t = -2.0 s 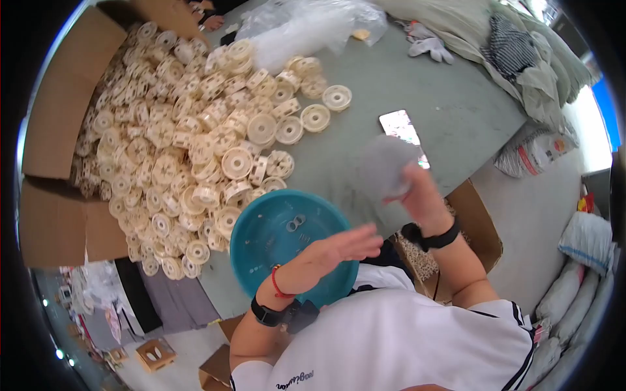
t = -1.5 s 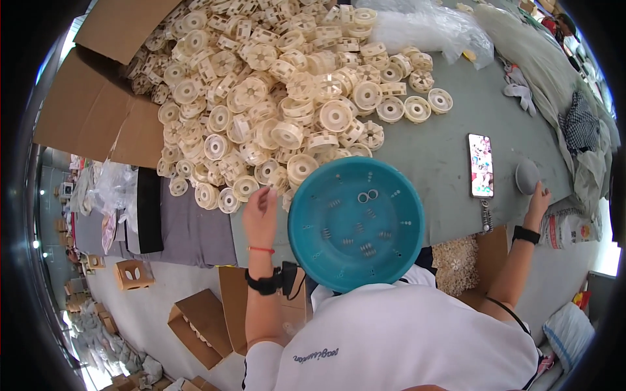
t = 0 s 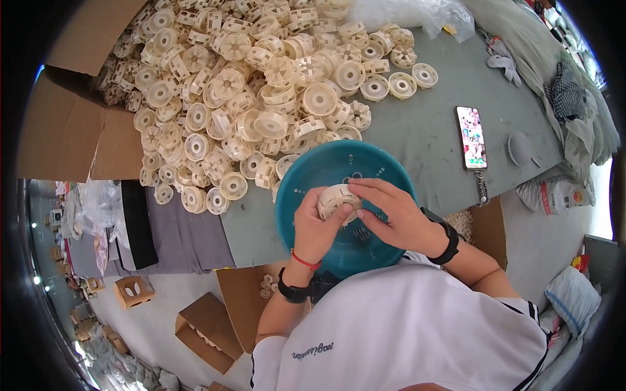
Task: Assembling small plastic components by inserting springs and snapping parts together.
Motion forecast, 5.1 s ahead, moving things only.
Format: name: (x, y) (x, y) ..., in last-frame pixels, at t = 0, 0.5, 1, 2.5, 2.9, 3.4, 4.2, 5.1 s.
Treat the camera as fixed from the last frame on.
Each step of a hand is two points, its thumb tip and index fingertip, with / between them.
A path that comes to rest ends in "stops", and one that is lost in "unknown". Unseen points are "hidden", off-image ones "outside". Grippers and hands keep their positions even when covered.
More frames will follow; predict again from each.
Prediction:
cream plastic wheel: (338, 203) (338, 198) (339, 194) (348, 222) (242, 289) hidden hidden hidden
cream spoked plastic insert: hidden hidden hidden (367, 195) (479, 221) hidden hidden hidden
left hand: (351, 205)/(338, 191) (350, 201)/(334, 191) (349, 199)/(333, 183) (357, 229)/(340, 194) (237, 286)/(248, 281) (264, 203)/(250, 192) (343, 211)/(325, 194) (343, 204)/(321, 191)
right hand: (364, 217)/(353, 188) (364, 211)/(359, 189) (362, 203)/(359, 178) (383, 178)/(371, 179) (483, 213)/(478, 213) (503, 177)/(501, 175) (355, 218)/(349, 193) (356, 224)/(352, 194)

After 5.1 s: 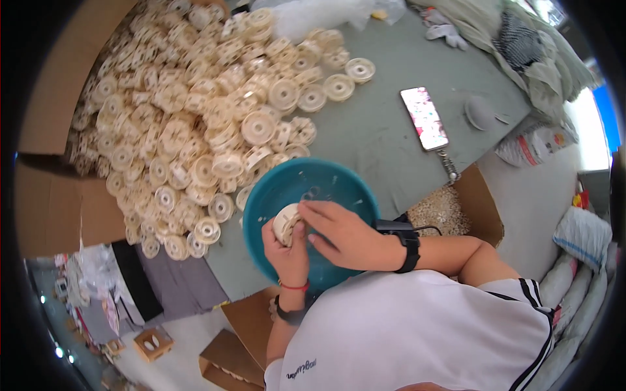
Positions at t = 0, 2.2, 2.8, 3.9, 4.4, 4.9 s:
cream plastic wheel: (289, 224) (295, 227) (300, 227) (230, 316) hidden hidden
cream plastic wheel: hidden (243, 224) (243, 224) (243, 224) (243, 224) (251, 252)
left hand: (301, 223)/(279, 215) (282, 239)/(286, 213) (305, 237)/(296, 216) (223, 324)/(224, 316) (252, 250)/(239, 235) (269, 253)/(234, 238)
right hand: (316, 239)/(302, 212) (321, 227)/(307, 206) (320, 230)/(314, 210) (454, 196)/(451, 197) (425, 165)/(421, 162) (339, 233)/(328, 223)

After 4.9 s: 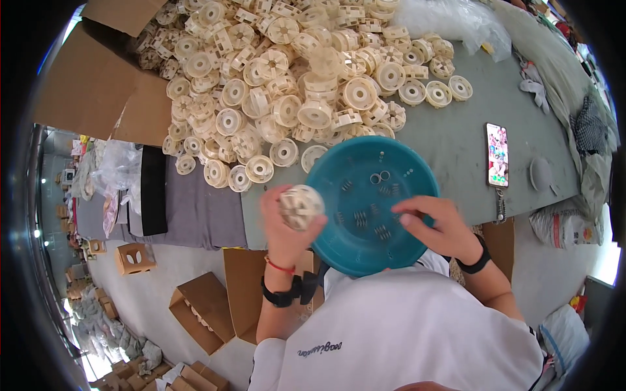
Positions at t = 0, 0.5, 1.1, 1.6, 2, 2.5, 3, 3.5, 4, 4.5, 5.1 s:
cream plastic wheel: (301, 207) (364, 195) (357, 188) (253, 267) hidden hidden hidden hidden hidden hidden hidden
cream plastic wheel: (313, 158) (313, 158) (313, 158) (313, 158) (313, 158) (331, 196) (347, 192) (352, 189) (343, 183) hidden hidden
cream plastic wheel: (259, 169) (259, 169) (259, 169) (259, 169) (259, 169) (259, 169) (259, 169) (259, 169) (259, 169) (259, 169) (295, 197)
cream spoked plastic insert: hidden hidden (368, 207) (485, 233) hidden hidden hidden hidden hidden hidden hidden
left hand: (320, 215)/(290, 186) (377, 209)/(362, 182) (349, 201)/(353, 190) (253, 269)/(250, 262) (295, 199)/(292, 185) (293, 194)/(314, 185) (349, 198)/(329, 179) (351, 199)/(332, 177) (343, 206)/(341, 202) (258, 260)/(253, 257) (275, 193)/(294, 173)
right hand: (406, 220)/(399, 207) (384, 208)/(380, 180) (386, 202)/(380, 191) (497, 230)/(493, 222) (472, 218)/(468, 221) (385, 213)/(379, 190) (367, 206)/(369, 184) (365, 208)/(370, 193) (398, 208)/(397, 195) (487, 242)/(487, 245) (400, 233)/(391, 208)

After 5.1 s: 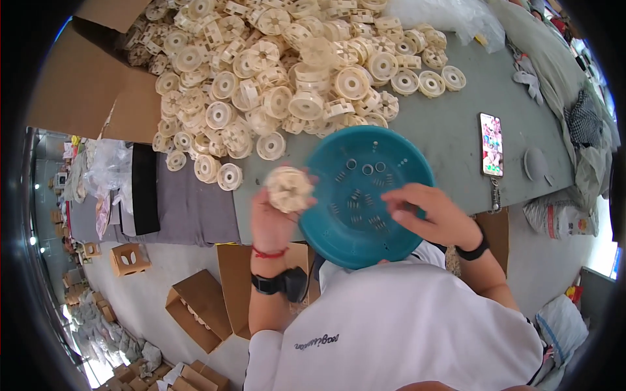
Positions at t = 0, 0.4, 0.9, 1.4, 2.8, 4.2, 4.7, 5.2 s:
cream plastic wheel: (289, 189) (348, 188) (345, 190) (346, 186) (349, 188) hidden hidden hidden
cream plastic wheel: (229, 177) (229, 177) (229, 177) (229, 177) (229, 177) (229, 177) (331, 194) (354, 191)
left hand: (268, 184)/(287, 165) (355, 192)/(347, 172) (350, 192)/(337, 176) (355, 192)/(339, 175) (319, 182)/(348, 166) (250, 208)/(229, 199) (294, 178)/(334, 170) (366, 196)/(353, 184)
right hand: (396, 223)/(386, 198) (371, 207)/(366, 175) (369, 208)/(366, 189) (366, 210)/(365, 172) (370, 195)/(365, 191) (479, 218)/(478, 226) (401, 208)/(396, 172) (377, 207)/(374, 172)

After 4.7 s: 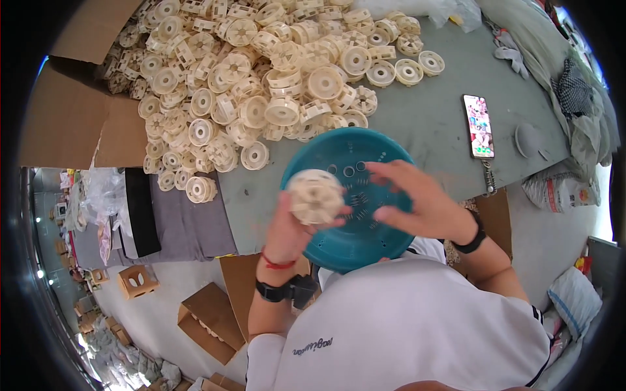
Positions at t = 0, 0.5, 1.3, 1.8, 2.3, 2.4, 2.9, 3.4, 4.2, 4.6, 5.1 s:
cream plastic wheel: (315, 197) (337, 192) (343, 176) (259, 275) hidden hidden hidden hidden hidden hidden hidden
cream plastic wheel: (254, 155) (254, 155) (254, 155) (254, 155) (253, 160) (255, 163) (323, 183) (350, 173) (250, 236) hidden hidden
cream spoked plastic insert: hidden hidden (358, 202) (478, 219) hidden hidden hidden hidden hidden hidden hidden
cream spoked plastic insert: hidden hidden hidden hidden hidden hidden hidden (336, 192) (438, 195) hidden hidden
left hand: (275, 187)/(316, 173) (350, 197)/(337, 185) (336, 198)/(333, 194) (248, 279)/(246, 268) (269, 167)/(250, 158) (264, 170)/(255, 163) (316, 185)/(323, 171) (320, 189)/(320, 175) (245, 251)/(255, 242) (271, 295)/(268, 294) (361, 365)/(368, 351)
right hand: (385, 205)/(376, 169) (362, 206)/(354, 171) (375, 184)/(363, 183) (488, 208)/(482, 201) (431, 186)/(419, 174) (407, 209)/(395, 196) (348, 204)/(338, 170) (346, 195)/(346, 182) (480, 179)/(472, 182) (467, 189)/(466, 186) (426, 189)/(423, 183)

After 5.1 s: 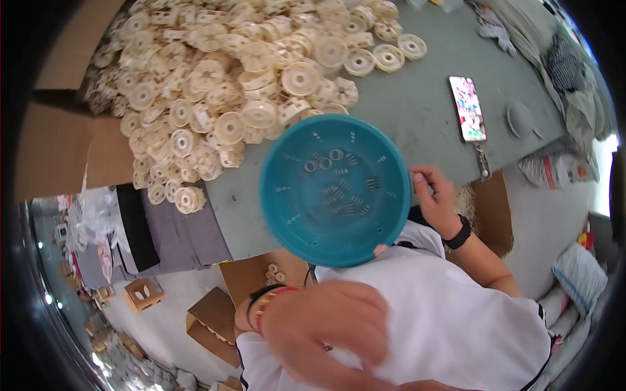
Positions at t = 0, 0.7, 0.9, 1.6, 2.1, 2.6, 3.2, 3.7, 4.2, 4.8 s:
cream plastic wheel: (292, 109) (289, 113) (291, 111) (372, 142) (325, 180) (316, 189) (298, 204) hidden hidden hidden
cream plastic wheel: (412, 46) (412, 46) (412, 46) (412, 46) (412, 46) (412, 46) (412, 46) (412, 46) (399, 49) (327, 192)
left hand: (348, 381)/(355, 367) outside outside outside (338, 191)/(318, 155) (327, 198)/(310, 173) (303, 223)/(294, 186) (258, 283)/(253, 279) (269, 240)/(262, 230) (338, 193)/(316, 167)
right hand: (414, 179)/(410, 173) (299, 114)/(292, 100) (306, 116)/(301, 102) (378, 167)/(385, 146) (358, 196)/(349, 167) (339, 207)/(344, 187) (412, 149)/(400, 145) (494, 185)/(496, 183) (391, 61)/(388, 43) (335, 179)/(329, 164)

